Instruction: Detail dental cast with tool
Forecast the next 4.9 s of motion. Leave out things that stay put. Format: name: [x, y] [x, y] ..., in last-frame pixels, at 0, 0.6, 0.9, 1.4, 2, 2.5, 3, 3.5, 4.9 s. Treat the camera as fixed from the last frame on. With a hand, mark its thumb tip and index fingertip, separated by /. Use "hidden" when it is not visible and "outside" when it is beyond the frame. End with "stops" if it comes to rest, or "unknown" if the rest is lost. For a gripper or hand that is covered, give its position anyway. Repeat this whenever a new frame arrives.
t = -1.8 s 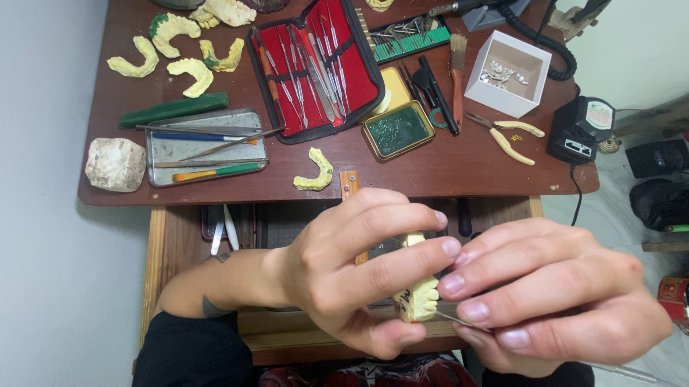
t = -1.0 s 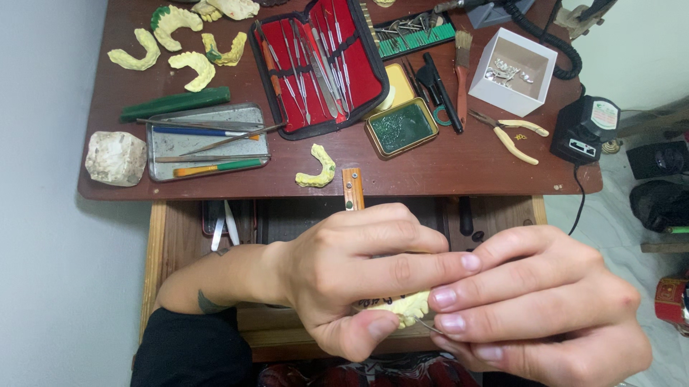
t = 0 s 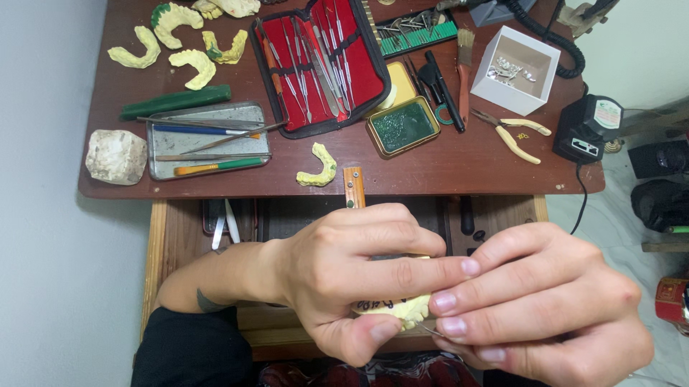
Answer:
yellow dental cast with handwriting: [404, 307] [404, 309] [403, 307] [403, 308] [403, 309] [404, 310] [422, 288] stops
thin metal dental carving tool: [444, 338] [444, 339] [444, 335] [444, 335] [442, 334] [441, 332] [462, 324] [460, 318] [459, 316]
left hand: [390, 315]/[463, 270] [390, 319]/[463, 274] [388, 318]/[464, 269] [390, 318]/[462, 272] [389, 324]/[464, 272] [389, 324]/[464, 272] [415, 340]/[456, 240] [429, 330]/[457, 243] [426, 328]/[459, 245]
right hand: [492, 353]/[481, 355] [485, 354]/[477, 354] [486, 351]/[481, 351] [479, 356]/[482, 355] [480, 356]/[480, 353] [468, 354]/[482, 355] [459, 330]/[506, 353] [445, 321]/[502, 341] [451, 323]/[505, 345]

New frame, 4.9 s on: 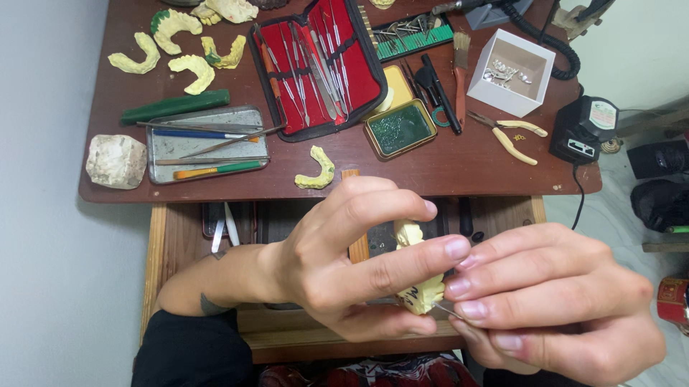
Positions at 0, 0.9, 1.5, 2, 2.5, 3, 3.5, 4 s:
yellow dental cast with handwriting: [418, 286] [407, 309] [402, 304] stops
thin metal dental carving tool: [455, 315] [450, 341] [445, 334] [445, 332] [446, 329] [447, 323] stops
left hand: [421, 326]/[454, 244] [391, 330]/[466, 276] [389, 322]/[461, 266] [386, 323]/[464, 266] [386, 321]/[463, 264] [390, 315]/[463, 260] [392, 319]/[465, 262] [392, 322]/[465, 260]
right hand: [448, 322]/[500, 343] [453, 355]/[491, 364] [489, 357]/[487, 356] [462, 349]/[491, 351] [440, 329]/[490, 350] [446, 323]/[491, 345] stops

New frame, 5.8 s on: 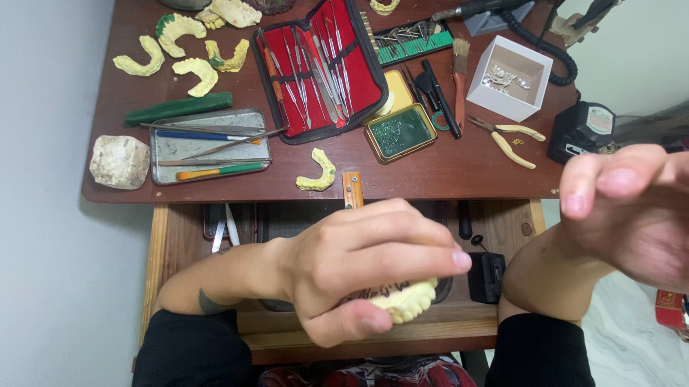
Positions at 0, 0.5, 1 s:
yellow dental cast with handwriting: [401, 296] [413, 277] [406, 284]
thin metal dental carving tool: hidden [555, 290] [483, 324]
left hand: [383, 316]/[459, 263] [412, 351]/[452, 238] [386, 347]/[448, 241]
right hand: outside [557, 301]/[574, 281] [473, 334]/[516, 342]

